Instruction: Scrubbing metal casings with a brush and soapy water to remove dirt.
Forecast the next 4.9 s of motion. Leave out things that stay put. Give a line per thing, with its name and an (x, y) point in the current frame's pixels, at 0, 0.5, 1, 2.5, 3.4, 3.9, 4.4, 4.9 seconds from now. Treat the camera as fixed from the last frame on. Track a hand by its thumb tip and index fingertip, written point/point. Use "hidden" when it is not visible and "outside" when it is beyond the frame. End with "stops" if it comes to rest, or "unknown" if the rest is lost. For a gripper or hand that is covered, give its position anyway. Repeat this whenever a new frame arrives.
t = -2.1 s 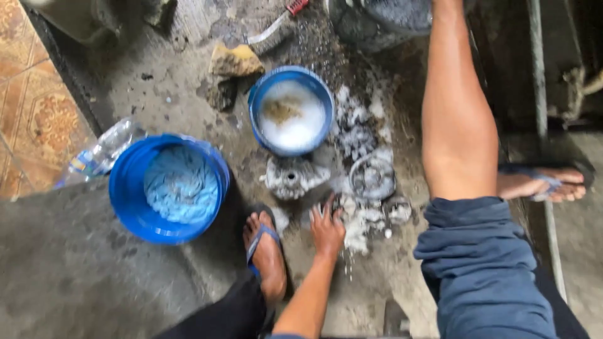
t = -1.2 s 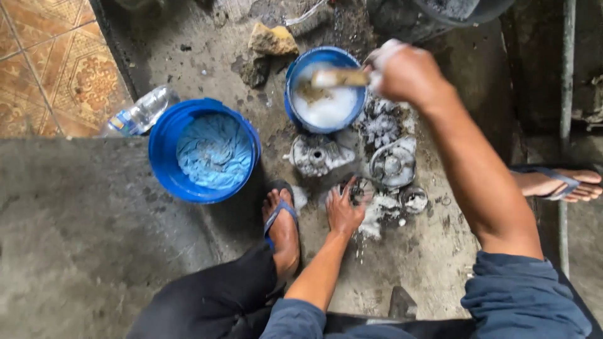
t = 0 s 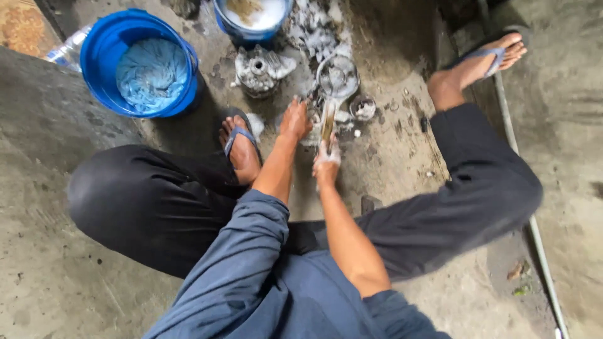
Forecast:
wooden-handled scrub brush: (328, 124) (323, 132) (323, 103) (325, 98) (321, 97) (277, 4) (314, 31) (349, 97)
left hand: (312, 127)/(307, 106) (310, 121)/(302, 101) (312, 121)/(307, 108) (312, 122)/(305, 106) (311, 118)/(304, 103) (312, 131)/(310, 107) (295, 113)/(300, 103) (314, 120)/(318, 103)
right hand: (323, 142)/(329, 137) (321, 144)/(324, 132) (324, 127)/(328, 118) (326, 119)/(330, 114) (324, 118)/(329, 110) (283, 14)/(291, 6) (316, 52)/(327, 52) (349, 121)/(343, 134)

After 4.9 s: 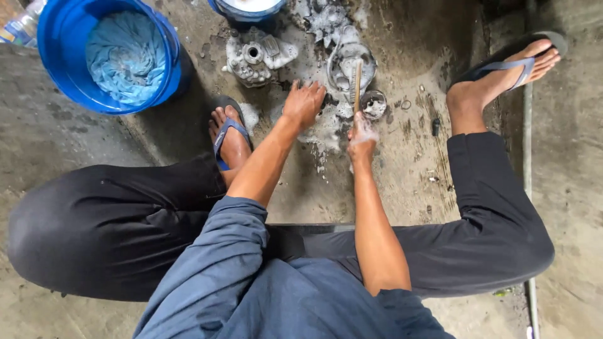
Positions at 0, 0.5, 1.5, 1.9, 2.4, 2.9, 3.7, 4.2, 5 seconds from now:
wooden-handled scrub brush: (357, 89) (334, 116) (324, 112) (328, 104) (326, 102) (331, 129) (330, 111) (324, 92) (343, 133)
small round metal casing with shaft: (321, 96) (312, 107) (311, 106) (313, 103) (315, 102) (319, 101) (319, 103) (316, 105) (321, 102)
left hand: (315, 107)/(322, 88) (305, 122)/(319, 91) (308, 128)/(306, 91) (309, 130)/(305, 93) (311, 125)/(304, 92) (311, 124)/(308, 86) (311, 125)/(309, 89) (312, 122)/(308, 90) (314, 121)/(315, 87)
right hand: (353, 117)/(346, 129) (331, 137)/(334, 129) (324, 134)/(332, 127) (327, 131)/(333, 124) (323, 132)/(331, 123) (328, 139)/(336, 130) (326, 132)/(336, 121) (323, 117)/(332, 111) (342, 149)/(350, 142)

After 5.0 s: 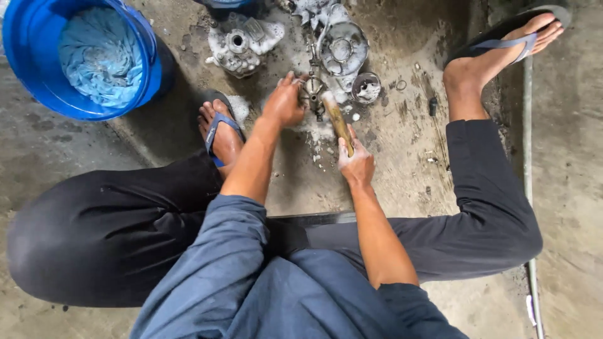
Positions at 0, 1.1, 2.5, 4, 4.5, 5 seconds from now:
wooden-handled scrub brush: (337, 122) (361, 91) (336, 48) (333, 68) (296, 82) (296, 119)
small round metal casing with shaft: (313, 90) (312, 91) (307, 92) (285, 92) stops
left hand: (307, 111)/(306, 76) (319, 110)/(302, 73) (309, 121)/(302, 79) (285, 114)/(271, 84) (279, 107)/(270, 85) (282, 107)/(270, 85)
right hand: (337, 139)/(345, 131) (354, 113)/(364, 107) (351, 84)/(348, 68) (324, 103)/(340, 79) (291, 118)/(301, 105) (292, 133)/(303, 121)

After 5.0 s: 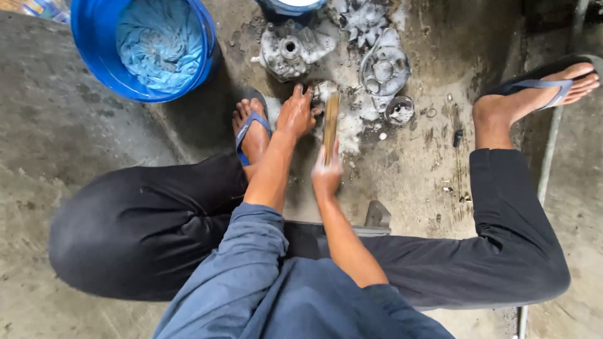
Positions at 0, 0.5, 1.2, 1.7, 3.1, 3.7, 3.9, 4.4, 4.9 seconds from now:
wooden-handled scrub brush: (331, 127) (335, 95) (330, 135) (338, 121) (332, 133) (344, 96) (337, 137) (345, 133) (360, 129)
left hand: (316, 113)/(309, 90) (315, 114)/(309, 91) (313, 114)/(309, 90) (321, 120)/(308, 97) (321, 107)/(312, 97) (323, 108)/(316, 102) (324, 107)/(315, 98) (321, 106)/(316, 99) (339, 112)/(313, 96)
right hand: (324, 140)/(337, 130) (330, 116)/(342, 109) (325, 140)/(337, 131) (336, 136)/(346, 127) (328, 142)/(339, 135) (335, 127)/(347, 120) (330, 144)/(342, 136) (337, 154)/(339, 150) (363, 141)/(348, 140)

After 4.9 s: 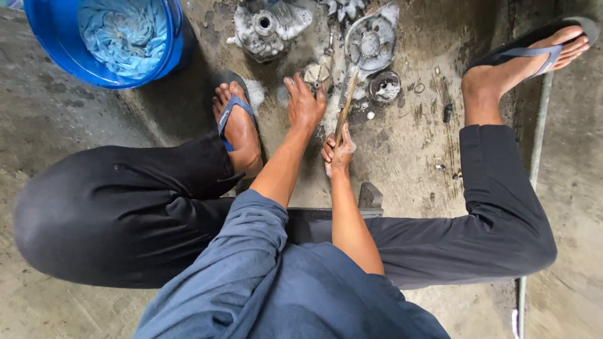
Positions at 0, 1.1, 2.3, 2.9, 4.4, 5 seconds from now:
wooden-handled scrub brush: (346, 108) (318, 104) (343, 89) (317, 149) (329, 71) (325, 74)
small round metal casing with shaft: (317, 76) (311, 85) (305, 72) (304, 67) (310, 71) (310, 72)
left hand: (324, 93)/(296, 77) (310, 114)/(295, 106) (286, 69)/(262, 69) (309, 81)/(271, 72) (311, 85)/(302, 56) (310, 86)/(302, 62)
right hand: (349, 121)/(334, 121) (316, 125)/(328, 112) (338, 111)/(344, 106) (326, 148)/(330, 155) (323, 101)/(333, 92) (316, 103)/(327, 97)

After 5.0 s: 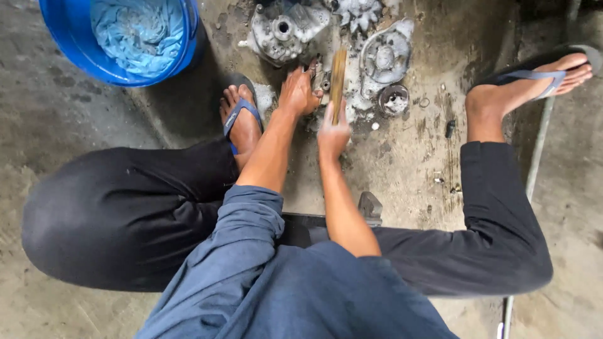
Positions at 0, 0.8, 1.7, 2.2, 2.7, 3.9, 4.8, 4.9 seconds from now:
wooden-handled scrub brush: (337, 85) hidden (354, 112) (349, 89) (348, 80) (356, 90) (353, 135) (347, 117)
small round metal casing with shaft: (322, 81) (325, 84) (325, 93) (323, 92) (325, 91) (328, 103) stops
left hand: (320, 95)/(315, 70) (324, 105)/(325, 85) (323, 90)/(303, 94) (321, 90)/(303, 95) (323, 88)/(305, 95) (327, 98)/(312, 89) (324, 92)/(314, 91) (323, 94)/(318, 96)

